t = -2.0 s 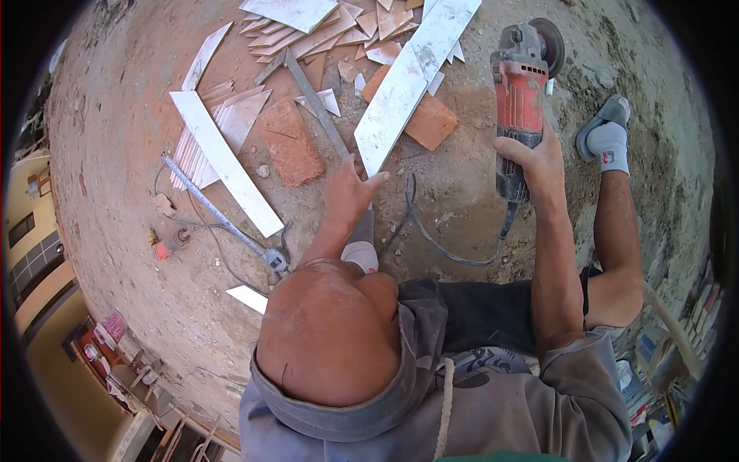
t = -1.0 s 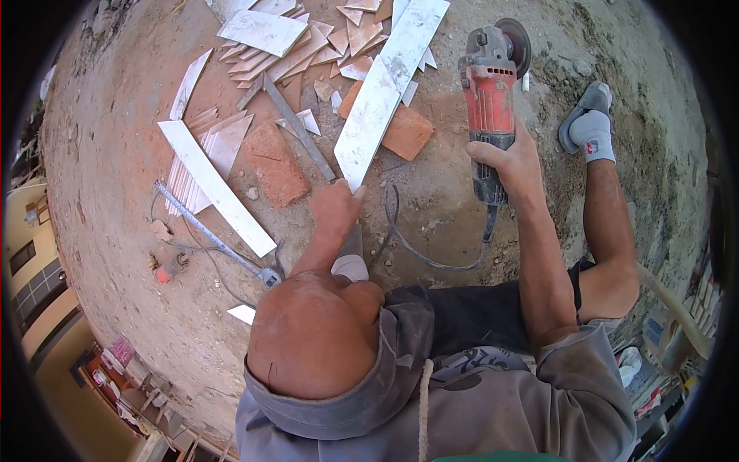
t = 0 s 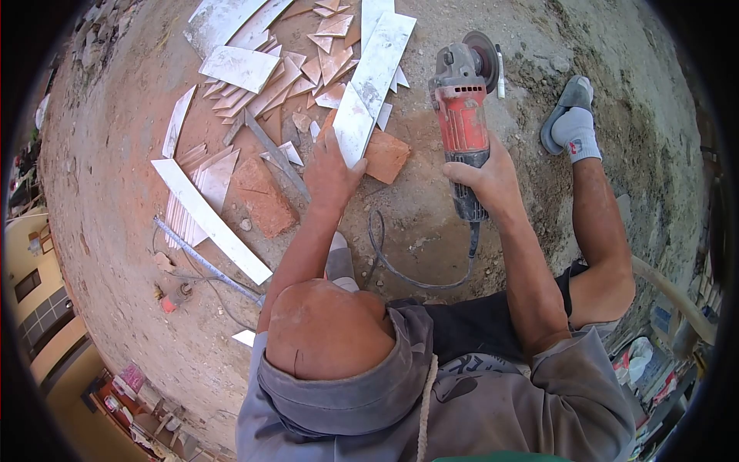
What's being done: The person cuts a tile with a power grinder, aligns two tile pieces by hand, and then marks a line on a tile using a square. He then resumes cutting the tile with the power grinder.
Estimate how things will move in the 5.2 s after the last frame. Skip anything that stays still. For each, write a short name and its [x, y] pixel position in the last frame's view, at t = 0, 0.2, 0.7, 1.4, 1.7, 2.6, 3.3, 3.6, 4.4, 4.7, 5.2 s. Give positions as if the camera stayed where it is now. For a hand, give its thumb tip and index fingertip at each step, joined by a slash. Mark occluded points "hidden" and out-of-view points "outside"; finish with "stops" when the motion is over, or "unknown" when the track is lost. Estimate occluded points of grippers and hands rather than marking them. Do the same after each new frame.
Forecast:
red angle grinder: [464, 122] [466, 123] [467, 122] [463, 124] [455, 125] [429, 142] [443, 137] [453, 135] stops
short white parallelogram tile: [353, 127] [355, 125] [354, 125] [353, 126] [340, 163] [337, 167] [344, 147] [352, 129] stops
long white tile strip: [374, 79] [377, 77] [378, 76] [371, 78] [348, 111] [339, 120] [357, 93] [370, 82] stops
left hand: [364, 163]/[330, 129] [363, 163]/[332, 128] [363, 163]/[336, 136] [361, 163]/[334, 137] [304, 169]/[294, 165] [344, 221]/[309, 188] [347, 189]/[313, 158] [360, 166]/[332, 136] stops
right hand: [449, 170]/[465, 141] [452, 168]/[467, 141] [452, 167]/[468, 141] [448, 169]/[462, 143] [438, 168]/[451, 143] [416, 184]/[429, 158] [428, 185]/[446, 154] [438, 180]/[456, 151] stops

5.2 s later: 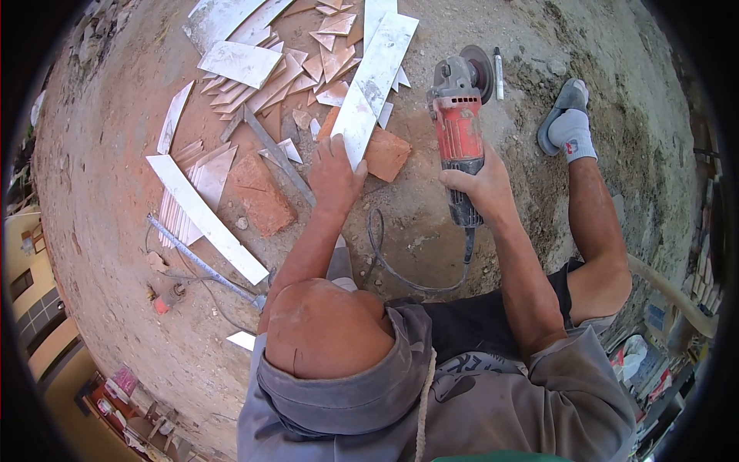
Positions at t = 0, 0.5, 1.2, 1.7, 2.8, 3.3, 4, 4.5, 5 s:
red angle grinder: [460, 133] [455, 137] [432, 135] [425, 138] [372, 150] [369, 149] [370, 154] [367, 148] [356, 125]
short white parallelogram tile: [354, 125] [342, 163] [339, 164] [342, 163] [340, 176] [339, 180] [339, 177] [339, 170] [339, 167]
long white tile strip: [375, 79] [359, 106] [361, 106] [364, 101] [380, 82] [377, 85] [375, 82] [376, 79] [379, 74]
left hand: [361, 164]/[339, 137] [312, 157]/[293, 155] [327, 180]/[323, 180] [330, 164]/[325, 167] [335, 161]/[338, 164] [333, 160]/[336, 166] [331, 163]/[332, 169] [337, 161]/[338, 168] [337, 162]/[337, 168]
right hand: [445, 176]/[460, 152] [440, 177]/[451, 156] [419, 173]/[432, 148] [415, 178]/[437, 147] [378, 195]/[398, 173] [374, 192]/[393, 172] [376, 199]/[394, 178] [375, 194]/[393, 172] [362, 167]/[384, 143]

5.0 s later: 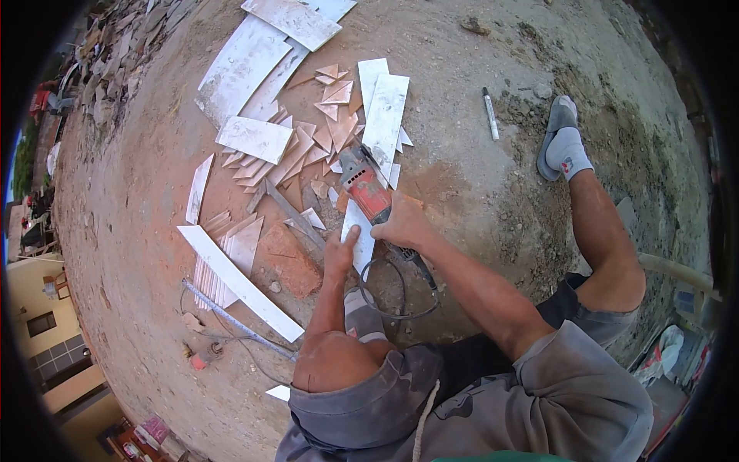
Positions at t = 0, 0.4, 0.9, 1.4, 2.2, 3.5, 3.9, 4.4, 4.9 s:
red angle grinder: [368, 192] [357, 178] [356, 188] [355, 178] [353, 174] [350, 172] [352, 175] stops
short white parallelogram tile: [359, 231] [360, 228] [351, 224] [289, 229] [292, 244] stops
left hand: [356, 226]/[357, 231] [356, 227]/[357, 231] [374, 240]/[341, 211] [314, 258]/[277, 247] [358, 230]/[350, 234] [359, 230]/[352, 236] [360, 230]/[354, 233] [359, 230]/[355, 234] [358, 231]/[354, 227]
right hand: [378, 230]/[395, 205] [369, 215]/[386, 189] [371, 233]/[386, 204] [362, 218]/[382, 192] [360, 212]/[381, 190] [357, 208]/[379, 189] [360, 211]/[382, 191] [361, 211]/[383, 191] [366, 215]/[386, 193]

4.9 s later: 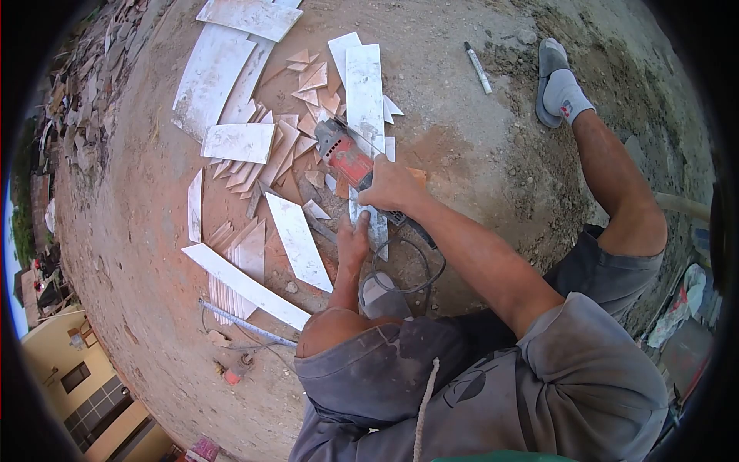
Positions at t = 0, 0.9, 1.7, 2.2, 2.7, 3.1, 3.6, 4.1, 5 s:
red angle grinder: [348, 159] [353, 164] [357, 166] [358, 165] [362, 169] [366, 173] [367, 173] [371, 175] [376, 178]
right hand: [367, 196]/[384, 169] [372, 200]/[388, 172] [375, 204]/[393, 179] [375, 205]/[394, 178] [379, 208]/[395, 179] [383, 210]/[399, 180] [385, 212]/[401, 180] [390, 210]/[405, 181] [395, 213]/[407, 181]

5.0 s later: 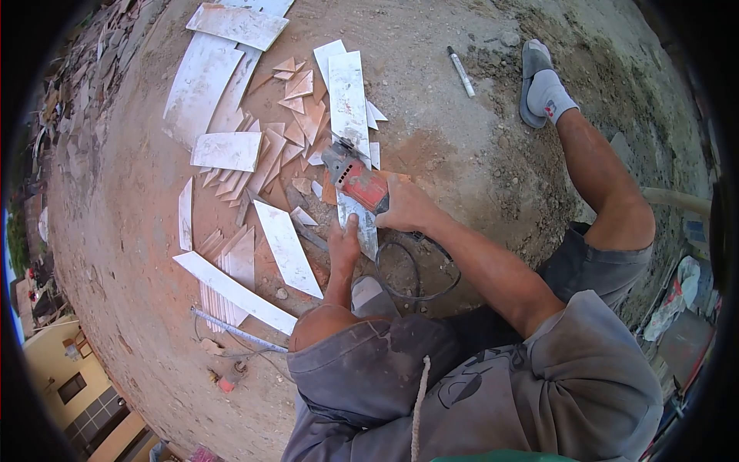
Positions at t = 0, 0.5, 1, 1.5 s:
right hand: [380, 217]/[391, 185] [386, 222]/[398, 194] [389, 225]/[400, 196] [393, 227]/[404, 200]

